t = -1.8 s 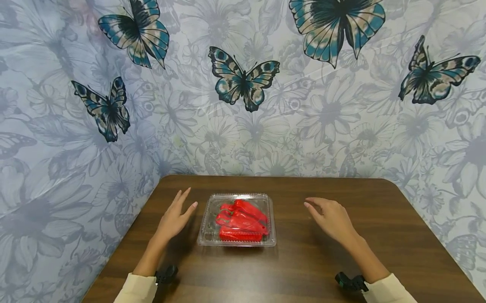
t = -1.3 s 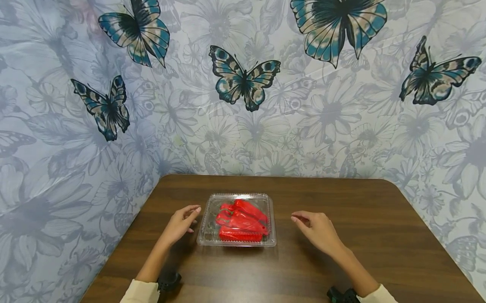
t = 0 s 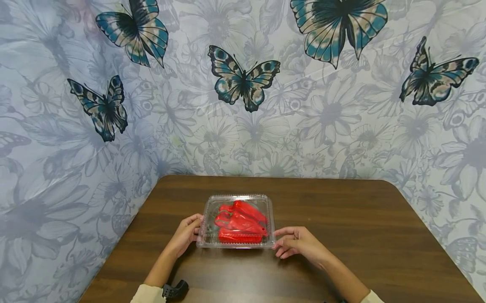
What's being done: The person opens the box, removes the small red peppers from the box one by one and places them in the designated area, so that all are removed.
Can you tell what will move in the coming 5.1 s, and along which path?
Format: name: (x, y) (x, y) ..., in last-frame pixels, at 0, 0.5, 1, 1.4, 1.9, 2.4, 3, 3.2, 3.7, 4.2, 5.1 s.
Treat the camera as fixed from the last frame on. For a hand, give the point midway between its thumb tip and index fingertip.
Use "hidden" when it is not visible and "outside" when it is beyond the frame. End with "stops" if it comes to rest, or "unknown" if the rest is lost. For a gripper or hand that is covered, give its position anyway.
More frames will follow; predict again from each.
right hand: (276, 241) (275, 244) (276, 249) (276, 248) (275, 245) (274, 243) (274, 243) (276, 233) (273, 232) (273, 232) (274, 224)

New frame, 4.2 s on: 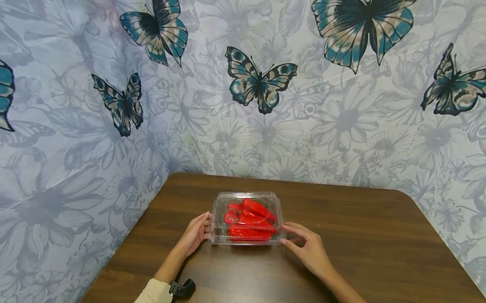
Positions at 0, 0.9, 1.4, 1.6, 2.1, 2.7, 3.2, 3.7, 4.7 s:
right hand: (282, 236) (283, 228) (284, 219) (284, 215) (285, 207) (285, 202) (283, 200) (283, 198) (283, 193)

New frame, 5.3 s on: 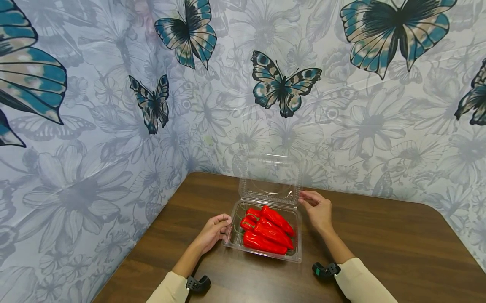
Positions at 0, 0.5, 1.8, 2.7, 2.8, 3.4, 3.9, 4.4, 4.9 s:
right hand: (301, 197) (300, 199) (302, 202) (286, 204) (282, 207) (277, 214) (273, 216) stops

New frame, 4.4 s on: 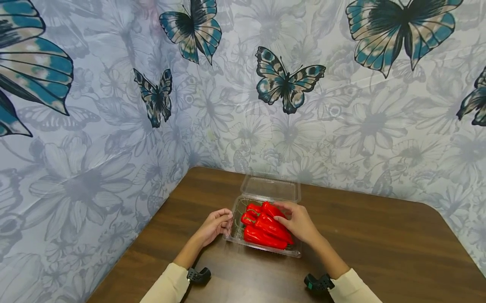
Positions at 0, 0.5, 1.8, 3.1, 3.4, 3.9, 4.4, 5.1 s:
small red pepper: (276, 213) (276, 213) (276, 211) (286, 202) (291, 201) (299, 197) (306, 195) (318, 193)
right hand: (274, 213) (273, 213) (273, 210) (286, 195) (292, 192) (300, 188) (308, 186) (321, 184)

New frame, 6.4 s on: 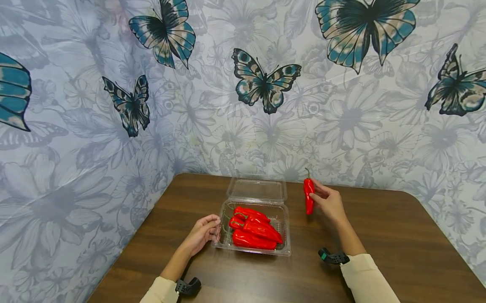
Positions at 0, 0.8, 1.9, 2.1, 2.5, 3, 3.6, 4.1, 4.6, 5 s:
right hand: (312, 188) (313, 195) (314, 197) (314, 198) (319, 193) (313, 185) (296, 187) (283, 200) (270, 217) (263, 225)

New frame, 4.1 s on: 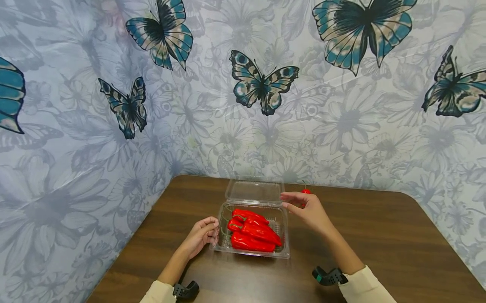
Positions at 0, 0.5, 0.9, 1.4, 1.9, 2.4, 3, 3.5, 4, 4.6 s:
right hand: (282, 202) (269, 219) (261, 228) (259, 230) (259, 233) (259, 233) (259, 233) (261, 230) (257, 229) (256, 228)

